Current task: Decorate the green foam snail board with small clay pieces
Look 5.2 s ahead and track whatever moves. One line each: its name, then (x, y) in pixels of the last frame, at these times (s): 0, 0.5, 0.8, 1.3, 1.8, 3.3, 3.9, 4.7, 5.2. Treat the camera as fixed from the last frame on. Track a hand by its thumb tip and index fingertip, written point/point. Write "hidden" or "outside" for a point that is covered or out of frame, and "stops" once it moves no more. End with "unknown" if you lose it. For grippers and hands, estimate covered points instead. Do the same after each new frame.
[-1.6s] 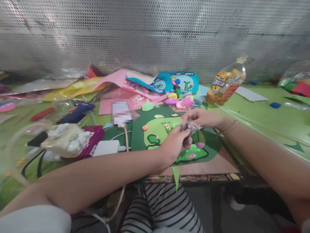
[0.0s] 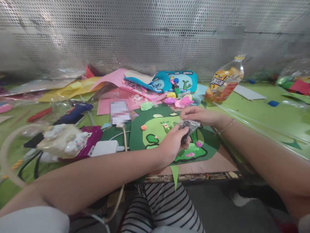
small clear plastic bag of dark clay: (189, 128) (188, 128) (189, 129) (191, 131) (191, 131) (206, 144) (206, 145) (208, 149) (209, 152)
left hand: (188, 128)/(188, 130) (187, 128)/(188, 129) (188, 128)/(189, 130) (190, 129)/(190, 134) (190, 128)/(190, 133) (207, 150)/(203, 156) (207, 150)/(205, 156) (209, 155)/(205, 158) (211, 159)/(206, 160)
right hand: (183, 119)/(184, 122) (188, 121)/(185, 119) (191, 123)/(186, 123) (190, 130)/(187, 129) (190, 128)/(188, 128) (180, 123)/(181, 121) (179, 120)/(175, 116) (177, 114)/(176, 117) (177, 114)/(176, 114)

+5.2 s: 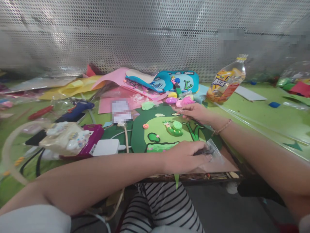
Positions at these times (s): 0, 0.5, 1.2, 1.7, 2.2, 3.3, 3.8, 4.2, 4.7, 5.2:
right hand: (178, 113)/(177, 114) (179, 117)/(179, 114) (179, 111)/(180, 114) (179, 117)/(176, 113) (179, 118)/(178, 115) (178, 122)/(175, 122) (177, 119)/(174, 117) (176, 118)/(178, 118) (177, 120)/(178, 120) (178, 121)/(176, 121)

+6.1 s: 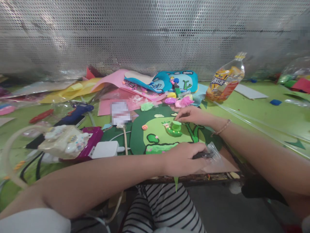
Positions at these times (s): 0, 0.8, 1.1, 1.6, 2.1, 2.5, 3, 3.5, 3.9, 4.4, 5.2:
right hand: (177, 121)/(176, 122) (177, 121)/(175, 122) (177, 121)/(175, 122) (177, 121)/(175, 122) (177, 121)/(175, 121) (177, 121)/(175, 120) (177, 120)/(174, 119) (177, 119)/(180, 120) (177, 119)/(176, 117) (176, 120)/(177, 119) (177, 120)/(181, 118)

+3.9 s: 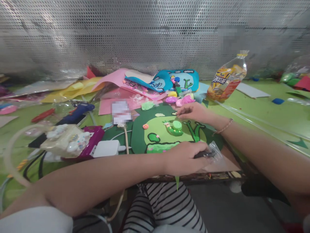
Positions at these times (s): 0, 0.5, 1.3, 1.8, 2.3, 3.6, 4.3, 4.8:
small clear plastic bag of dark clay: (211, 153) (211, 153) (211, 153) (211, 152) (203, 134) (195, 131) (195, 134) (179, 109)
left hand: (213, 160)/(204, 161) (213, 160)/(205, 162) (213, 161)/(205, 162) (213, 158)/(207, 159) (204, 138)/(200, 143) (191, 126)/(194, 133) (193, 132)/(194, 131) (198, 130)/(197, 137)
right hand: (178, 118)/(176, 116) (177, 119)/(178, 118) (178, 119)/(181, 117) (177, 117)/(182, 116) (177, 116)/(183, 116) (192, 119)/(194, 120) (194, 123)/(197, 128) (184, 107)/(182, 106)

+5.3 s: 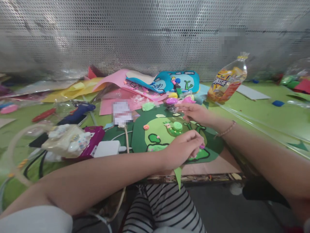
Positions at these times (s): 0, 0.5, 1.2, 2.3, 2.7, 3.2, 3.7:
small clear plastic bag of dark clay: (176, 110) (169, 113) (163, 118) stops
left hand: (203, 140)/(202, 147) (215, 182)/(209, 169) (208, 171)/(200, 144) (208, 172)/(202, 146) (208, 173)/(201, 145) (209, 173)/(201, 146) (207, 172)/(202, 146)
right hand: (182, 113)/(174, 106) (181, 110)/(172, 109) (179, 136)/(159, 136) (175, 141)/(159, 142) (176, 139)/(161, 141) (174, 138)/(159, 137) (180, 150)/(161, 145)

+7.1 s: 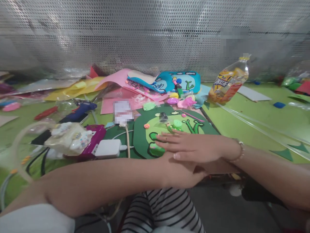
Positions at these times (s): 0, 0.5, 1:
left hand: (205, 173)/(203, 155) (215, 149)/(230, 123) (199, 166)/(218, 142)

